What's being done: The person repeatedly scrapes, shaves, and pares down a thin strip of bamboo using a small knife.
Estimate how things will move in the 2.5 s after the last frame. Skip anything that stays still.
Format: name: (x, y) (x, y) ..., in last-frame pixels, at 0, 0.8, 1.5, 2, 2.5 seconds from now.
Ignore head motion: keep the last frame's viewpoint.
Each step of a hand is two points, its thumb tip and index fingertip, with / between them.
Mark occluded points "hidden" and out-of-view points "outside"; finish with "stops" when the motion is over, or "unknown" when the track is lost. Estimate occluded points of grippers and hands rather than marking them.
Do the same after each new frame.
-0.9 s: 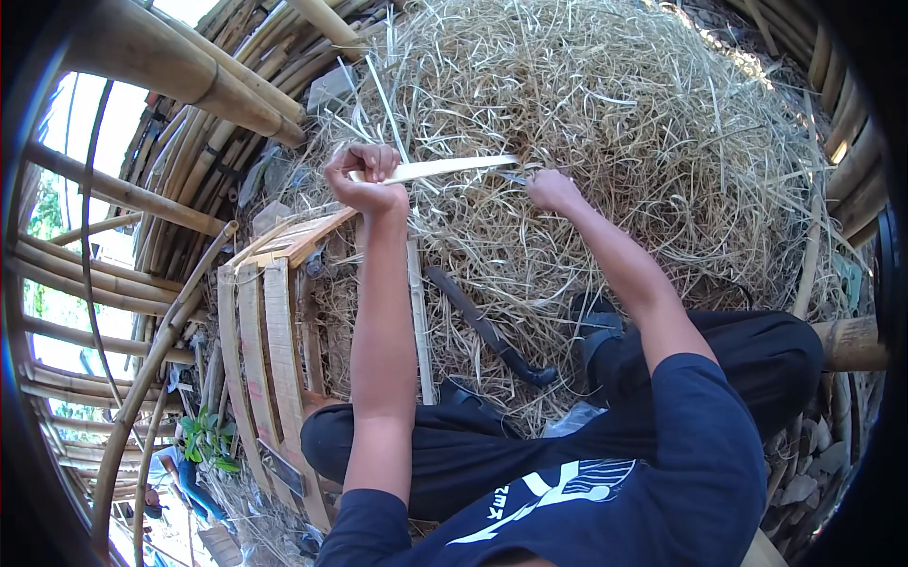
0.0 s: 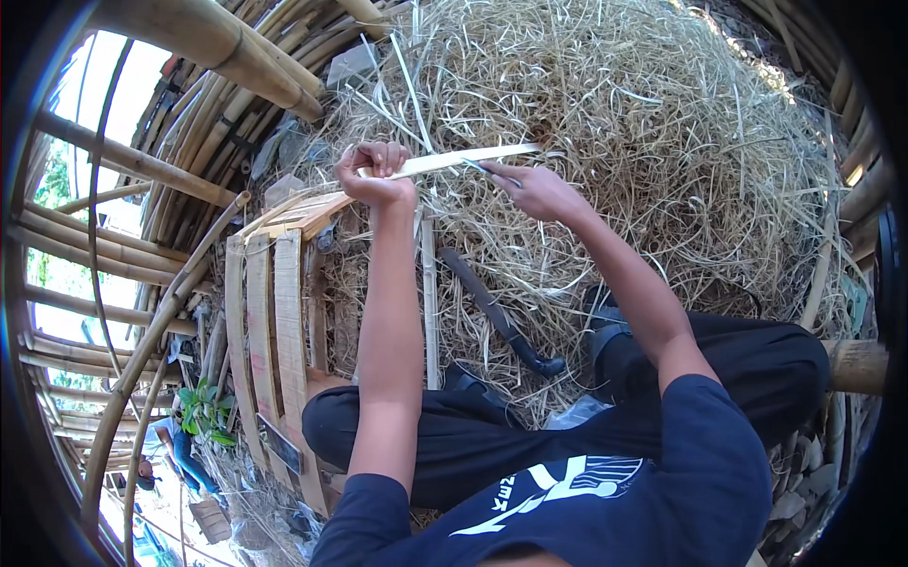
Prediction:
thin pale bamboo strip: (426, 164) (412, 169) (420, 168) (406, 163) (410, 169)
small knife: (497, 174) (508, 152) (539, 175) (546, 166) (539, 169)
left hand: (339, 151)/(369, 167) (336, 153)/(366, 170) (338, 154)/(368, 172) (292, 154)/(326, 173) (288, 161)/(326, 181)
right hand: (496, 182)/(486, 165) (515, 170)/(505, 156) (541, 181)/(536, 170) (551, 175)/(545, 163) (537, 174)/(530, 163)

